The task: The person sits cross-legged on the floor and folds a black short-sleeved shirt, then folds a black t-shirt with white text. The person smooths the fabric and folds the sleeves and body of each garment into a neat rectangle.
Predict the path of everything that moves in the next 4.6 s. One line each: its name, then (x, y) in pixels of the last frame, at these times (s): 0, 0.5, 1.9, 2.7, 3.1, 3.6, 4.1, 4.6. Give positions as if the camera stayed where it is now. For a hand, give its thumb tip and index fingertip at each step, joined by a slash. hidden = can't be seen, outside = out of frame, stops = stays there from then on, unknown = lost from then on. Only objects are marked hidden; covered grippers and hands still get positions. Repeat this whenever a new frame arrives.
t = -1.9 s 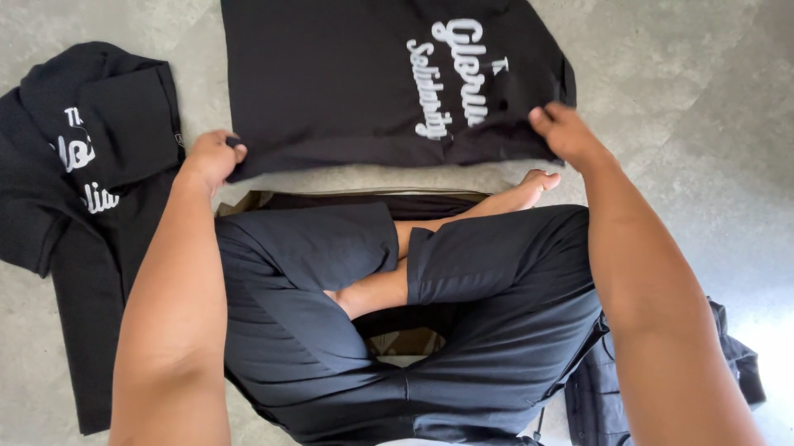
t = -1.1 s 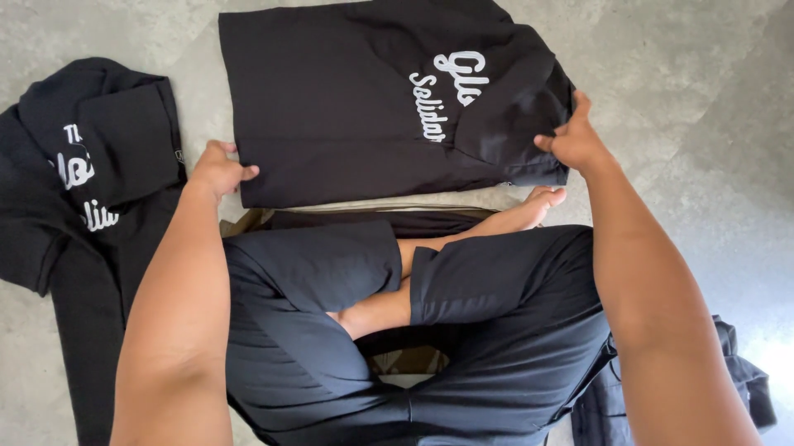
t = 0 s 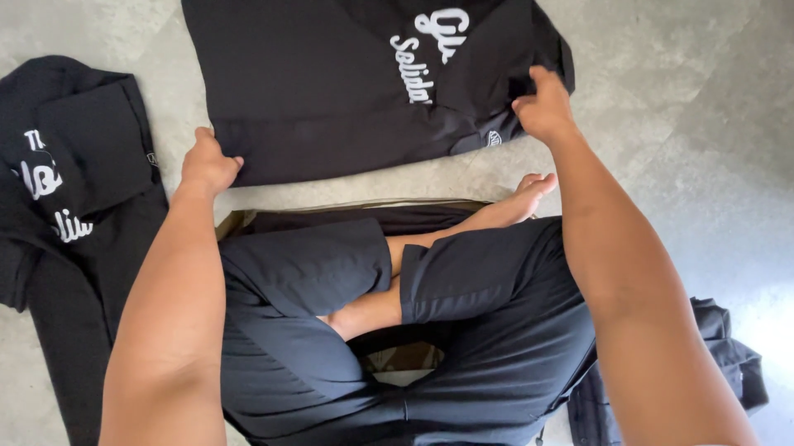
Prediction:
left hand: (236, 157)/(211, 137) (231, 176)/(209, 157) (227, 180)/(212, 175) (486, 191)/(487, 149) (491, 201)/(487, 148) (489, 192)/(482, 147) (423, 128)/(417, 118) (462, 144)/(468, 125)
right hand: (520, 100)/(532, 69) (535, 120)/(554, 94) (550, 134)/(560, 123) (530, 116)/(546, 108) (547, 101)/(543, 102) (534, 105)/(539, 101) (529, 101)/(534, 97) (520, 109)/(546, 88)

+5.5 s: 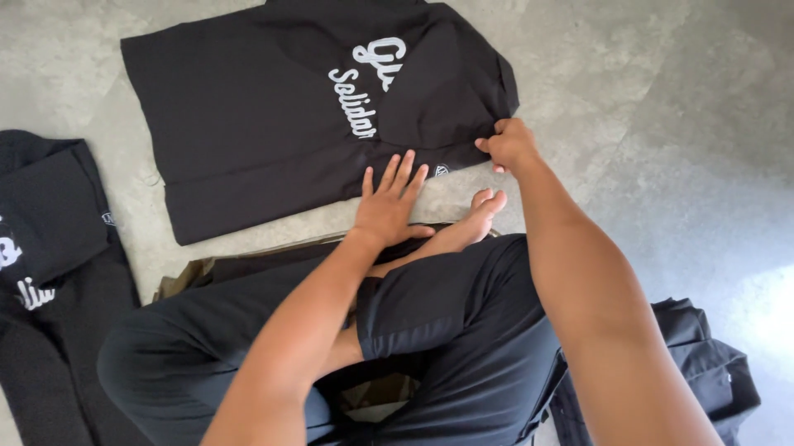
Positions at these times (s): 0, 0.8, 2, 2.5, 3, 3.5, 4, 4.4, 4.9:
black t-shirt with white lettering: (320, 111) (317, 109) (306, 114) (304, 114) (295, 132) (280, 148) (277, 142) (279, 134) (282, 136)
left hand: (432, 233)/(426, 168) (228, 221)/(218, 195) (177, 193)/(175, 193) (235, 186)/(222, 191) (231, 221)/(211, 206) (202, 218)/(184, 199) (330, 167)/(327, 151) (346, 122)/(332, 125) (329, 111)/(343, 120)
right hand: (482, 142)/(493, 134) (477, 131)/(492, 125) (420, 170)/(425, 164) (404, 173)/(434, 161) (396, 196)/(410, 197) (415, 183)/(427, 187) (395, 119)/(432, 115) (400, 111)/(419, 110) (416, 75)/(411, 98)

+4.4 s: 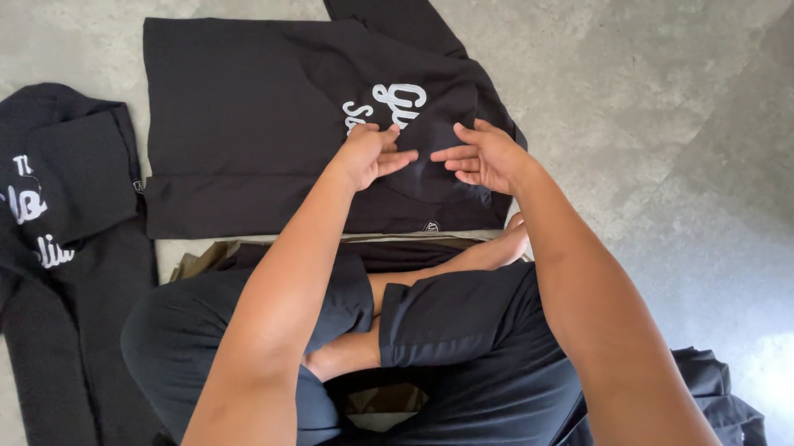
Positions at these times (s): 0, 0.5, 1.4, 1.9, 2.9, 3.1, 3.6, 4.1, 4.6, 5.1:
left hand: (396, 128)/(377, 128) (378, 114)/(390, 125) (371, 134)/(381, 141) (394, 181)/(376, 145) (417, 205)/(407, 174) (435, 218)/(428, 177) (431, 207)/(413, 158) (354, 162)/(354, 154) (363, 194)/(359, 178) (363, 171)/(357, 173)
right hand: (455, 126)/(469, 126) (483, 93)/(464, 113) (494, 102)/(465, 152) (463, 173)/(467, 137) (461, 173)/(479, 144) (434, 208)/(436, 201) (422, 198)/(418, 154) (424, 184)/(435, 137) (454, 151)/(462, 146) (462, 145)/(466, 134)

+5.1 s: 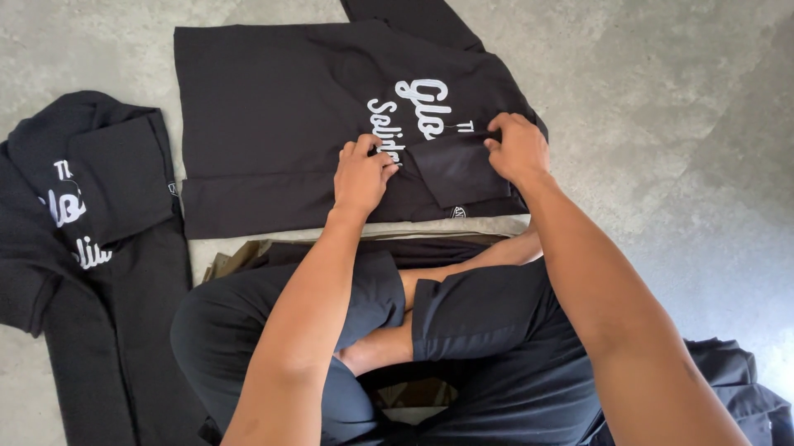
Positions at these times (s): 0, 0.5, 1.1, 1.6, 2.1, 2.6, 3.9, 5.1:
black t-shirt with white lettering: (355, 131) (357, 133) (357, 133) (353, 133) (354, 131) (355, 136) (384, 138) (393, 142)
left hand: (393, 168)/(388, 171) (431, 171)/(416, 156) (449, 202)/(435, 151) (447, 201)/(431, 150) (448, 201)/(430, 150) (439, 201)/(414, 148) (334, 191)/(325, 174) (341, 187)/(330, 157)
right hand: (489, 142)/(492, 131) (481, 144)/(491, 150) (458, 183)/(471, 133) (491, 150)/(502, 126) (468, 209)/(465, 208) (463, 208)/(475, 206) (495, 217)/(507, 214) (466, 207)/(467, 209)

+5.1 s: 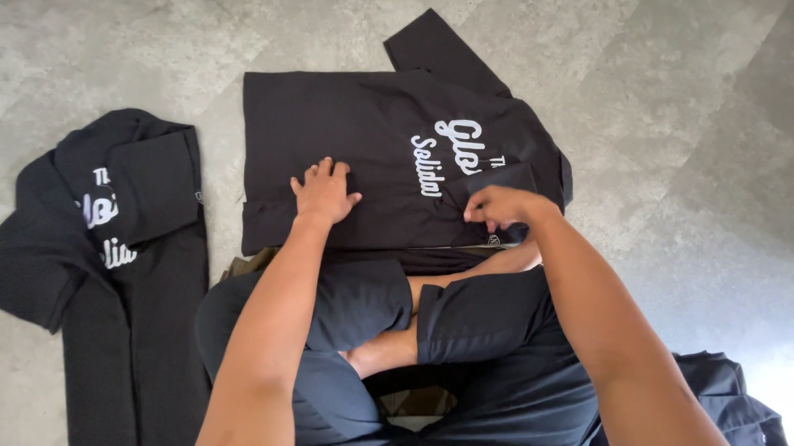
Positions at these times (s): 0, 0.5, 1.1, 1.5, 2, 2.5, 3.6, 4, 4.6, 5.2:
black t-shirt with white lettering: (399, 164) (399, 164) (400, 169) (395, 164) (394, 161) (401, 186) stops
left hand: (355, 195)/(346, 170) (294, 102)/(272, 81) (265, 75)/(259, 63) (248, 65)/(250, 65) (242, 71)/(248, 79) (251, 160)/(226, 141) (321, 173)/(312, 147) (323, 175)/(318, 150) (441, 179)/(442, 164) (455, 184)/(453, 163)
right hand: (468, 215)/(469, 218) (521, 96)/(519, 90) (488, 85)/(496, 84) (505, 65)/(513, 61) (519, 55)/(526, 66) (530, 154)/(530, 142) (505, 161)/(508, 149) (498, 195)/(493, 169) (520, 180)/(505, 168) (528, 162)/(528, 158)

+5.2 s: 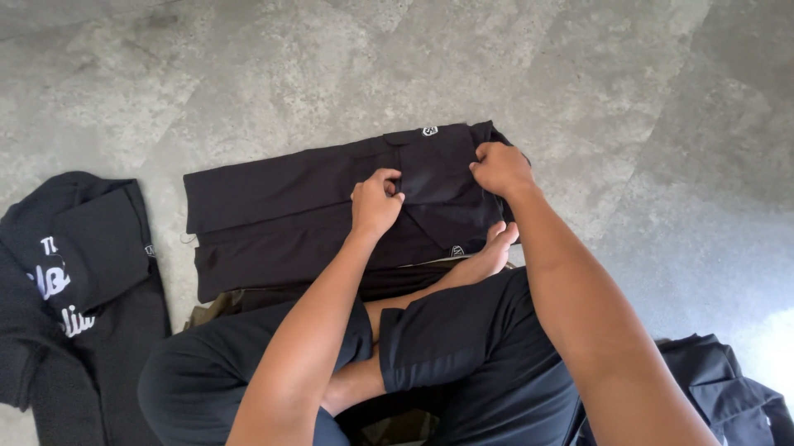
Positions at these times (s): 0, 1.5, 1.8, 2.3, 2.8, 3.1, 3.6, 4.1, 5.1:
left hand: (402, 198)/(398, 177) (406, 203)/(388, 159) (326, 192)/(307, 159) (251, 209)/(205, 188) (251, 204)/(205, 185) (253, 204)/(206, 184) (251, 206)/(204, 186) (254, 200)/(223, 179) (251, 245)/(237, 228)
right hand: (473, 165)/(475, 160) (391, 187)/(408, 156) (391, 188)/(407, 156) (397, 178)/(407, 150) (483, 120)/(494, 103) (474, 131)/(475, 120) (398, 159)/(415, 122) (423, 165)/(446, 128) (437, 204)/(428, 194)

